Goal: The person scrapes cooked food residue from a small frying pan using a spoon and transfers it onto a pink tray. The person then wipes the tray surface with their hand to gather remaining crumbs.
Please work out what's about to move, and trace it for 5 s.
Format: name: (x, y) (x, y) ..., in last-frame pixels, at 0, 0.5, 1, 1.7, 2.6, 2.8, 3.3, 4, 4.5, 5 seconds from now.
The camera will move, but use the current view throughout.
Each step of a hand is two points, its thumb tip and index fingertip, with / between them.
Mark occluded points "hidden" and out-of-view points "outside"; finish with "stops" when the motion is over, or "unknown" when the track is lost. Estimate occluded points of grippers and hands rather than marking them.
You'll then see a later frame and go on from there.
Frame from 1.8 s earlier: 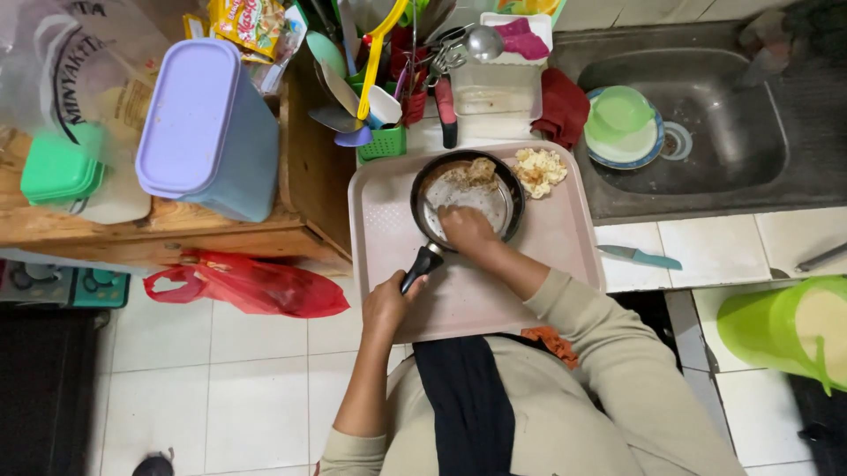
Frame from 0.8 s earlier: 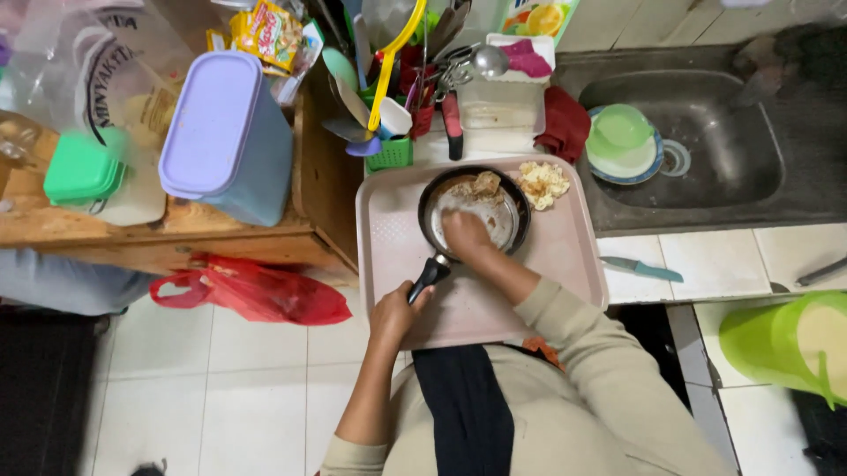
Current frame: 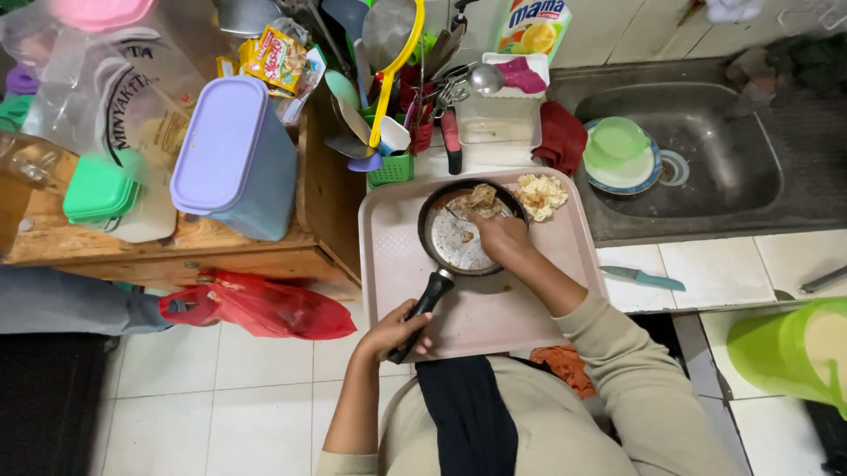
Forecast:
metal spoon: (472, 216) (442, 221) (458, 216) (483, 207) (497, 230) (498, 225) (492, 230) (471, 211) stops
left hand: (431, 318)/(432, 315) (434, 301)/(441, 310) stops
right hand: (491, 232)/(473, 218) (453, 230)/(452, 230) (450, 224)/(449, 223) (494, 223)/(492, 222) (518, 243)/(525, 250) (520, 239)/(527, 246) (509, 243)/(515, 252) (478, 229)/(473, 224) (484, 234)/(480, 230) (478, 227)/(473, 222)

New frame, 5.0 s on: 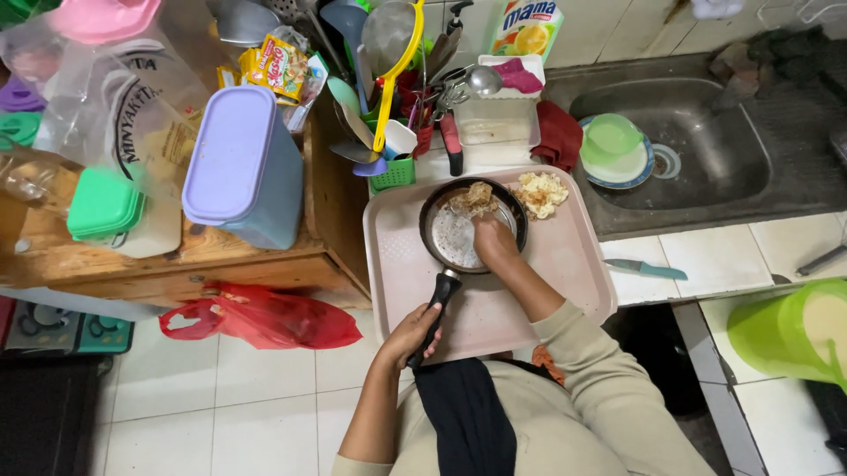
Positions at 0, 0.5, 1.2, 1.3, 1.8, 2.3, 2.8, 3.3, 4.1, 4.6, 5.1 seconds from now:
small black frying pan: (471, 230) (470, 231) (470, 231) (469, 232) (470, 230) (456, 224) (462, 214) (468, 212) (476, 214) stops
metal spoon: (468, 214) (498, 210) (493, 212) (493, 212) (502, 213) (510, 210) (507, 207) (497, 211) (531, 215) (498, 234) (533, 202)
lump of brown food residue: (479, 194) (490, 199) (486, 199) (487, 199) (495, 200) (500, 201) (516, 202) stops
left hand: (438, 306)/(445, 313) (439, 306)/(445, 316) (438, 307)/(444, 314) (438, 307)/(444, 314) (439, 308)/(445, 312) (438, 312)/(439, 311) (452, 305)/(441, 300) (465, 303)/(452, 300) (474, 309)/(454, 305) stops
right hand: (482, 228)/(476, 223) (498, 232)/(495, 228) (491, 231)/(488, 226) (494, 231)/(491, 227) (507, 237)/(505, 234) (512, 236)/(512, 229) (501, 230)/(496, 223) (501, 230)/(497, 219) (535, 237)/(527, 225) (519, 252)/(509, 244) (554, 227)/(546, 217)

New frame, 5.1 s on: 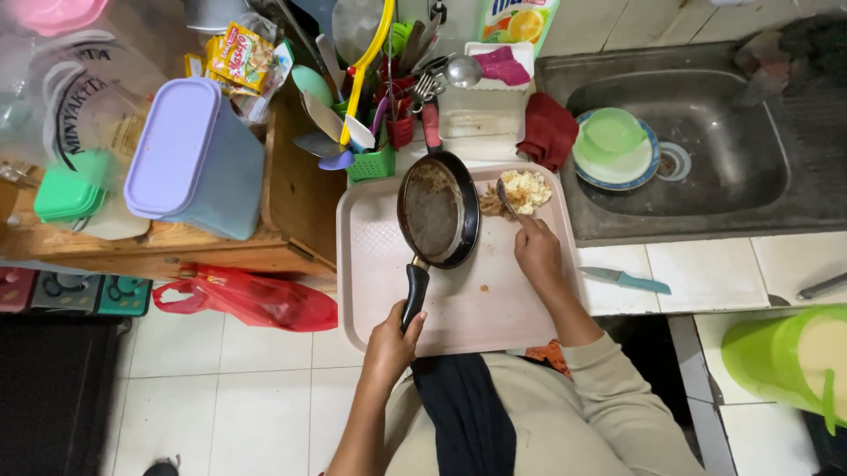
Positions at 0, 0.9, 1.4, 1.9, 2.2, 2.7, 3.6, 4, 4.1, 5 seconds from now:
small black frying pan: (437, 214) (427, 228) (426, 231) (430, 233) (433, 235) (435, 237) (429, 237) (425, 237) (423, 236) (417, 232)
metal spoon: (507, 202) (481, 222) (477, 227) (476, 224) (478, 223) (477, 223) (472, 221) (467, 216) (467, 214) (463, 203)
left hand: (422, 315)/(408, 306) (406, 323)/(406, 333) (406, 324)/(407, 334) (410, 326)/(407, 337) (411, 326)/(410, 337) (411, 328)/(409, 340) (400, 325)/(408, 324) (395, 318)/(403, 317) (394, 316)/(402, 316) (398, 311)/(410, 315)
right hand: (526, 230)/(519, 218) (514, 237)/(495, 229) (503, 245)/(495, 248) (502, 241)/(495, 246) (499, 237)/(494, 242) (502, 237)/(495, 242) (486, 227)/(486, 227) (479, 219)/(478, 220) stops

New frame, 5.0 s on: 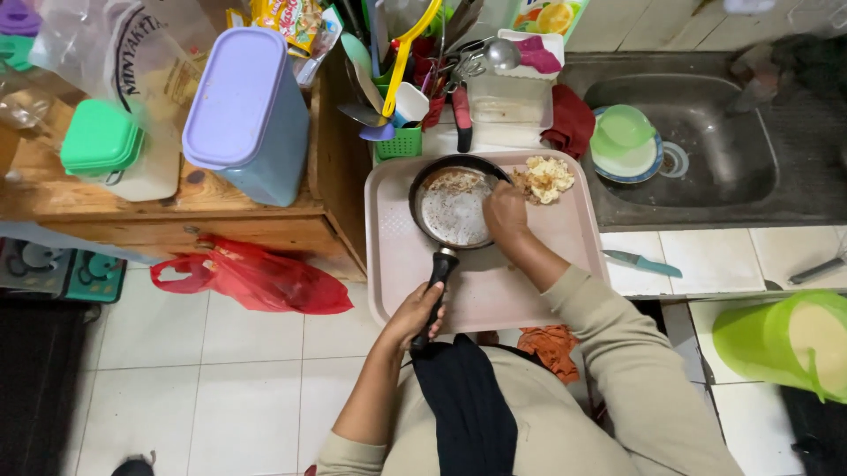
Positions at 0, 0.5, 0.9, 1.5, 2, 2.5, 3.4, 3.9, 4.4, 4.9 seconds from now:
metal spoon: (491, 185) (483, 171) (475, 181) (464, 182) (450, 186) (451, 177) hidden hidden (480, 188) hidden
left hand: (440, 285)/(447, 290) (429, 286)/(436, 293) (425, 286)/(432, 294) (420, 285)/(427, 292) (418, 285)/(425, 291) (416, 281)/(424, 289) (436, 286)/(441, 291) stops
right hand: (501, 201)/(503, 202) (500, 179)/(501, 181) (492, 190)/(490, 185) (488, 187)/(473, 175) (472, 182)/(457, 180) (468, 173)/(463, 174) (449, 214)/(450, 217) (445, 209)/(447, 214) (487, 197)/(489, 195) (451, 212)/(452, 218)

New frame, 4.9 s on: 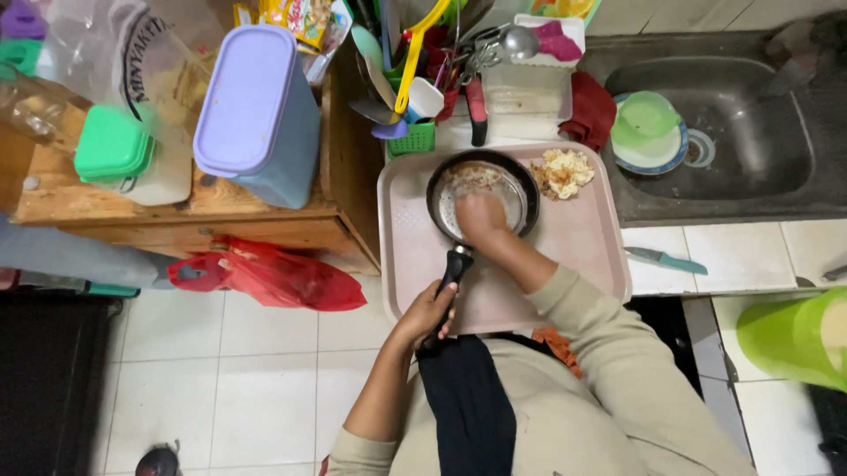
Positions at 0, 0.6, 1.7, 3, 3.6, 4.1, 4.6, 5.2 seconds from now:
metal spoon: hidden hidden (486, 188) (489, 180) (493, 199) (492, 196) (512, 181) (497, 178)
right hand: (465, 208)/(466, 214) (441, 212)/(446, 218) (500, 198)/(500, 198) (509, 194)/(505, 192) (513, 212)/(503, 205) (500, 209)/(499, 207) (502, 183)/(519, 198) (506, 184)/(502, 181)

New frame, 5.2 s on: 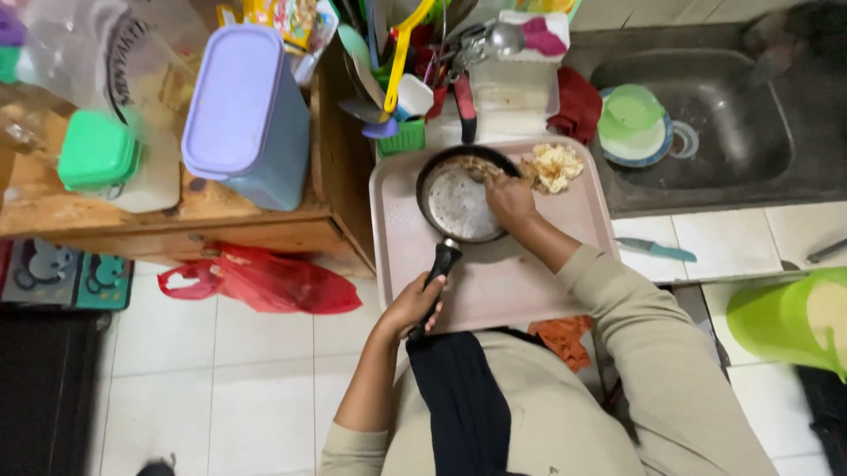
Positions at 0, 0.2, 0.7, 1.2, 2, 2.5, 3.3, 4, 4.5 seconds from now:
small black frying pan: (468, 200) (467, 201) (469, 201) (471, 204) (464, 201) (465, 203) (472, 194) (481, 195) (528, 180)
metal spoon: (484, 176) (484, 175) (505, 177) (505, 183) (487, 177) (492, 182) (522, 178) (547, 173) (532, 169)
left hand: (442, 279)/(446, 287) (436, 277)/(439, 286) (436, 277)/(440, 283) (439, 280)/(443, 288) (431, 278)/(435, 284) (428, 277)/(432, 284) (390, 290)/(411, 260) (358, 227)/(376, 237) (482, 96)/(480, 127)
right hand: (494, 181)/(490, 178) (500, 185)/(507, 192) (536, 187)/(537, 189) (520, 194)/(521, 201) (490, 169)/(506, 178) (513, 181)/(517, 187) (544, 184)/(536, 185) (573, 185)/(561, 178) (553, 185)/(542, 175)

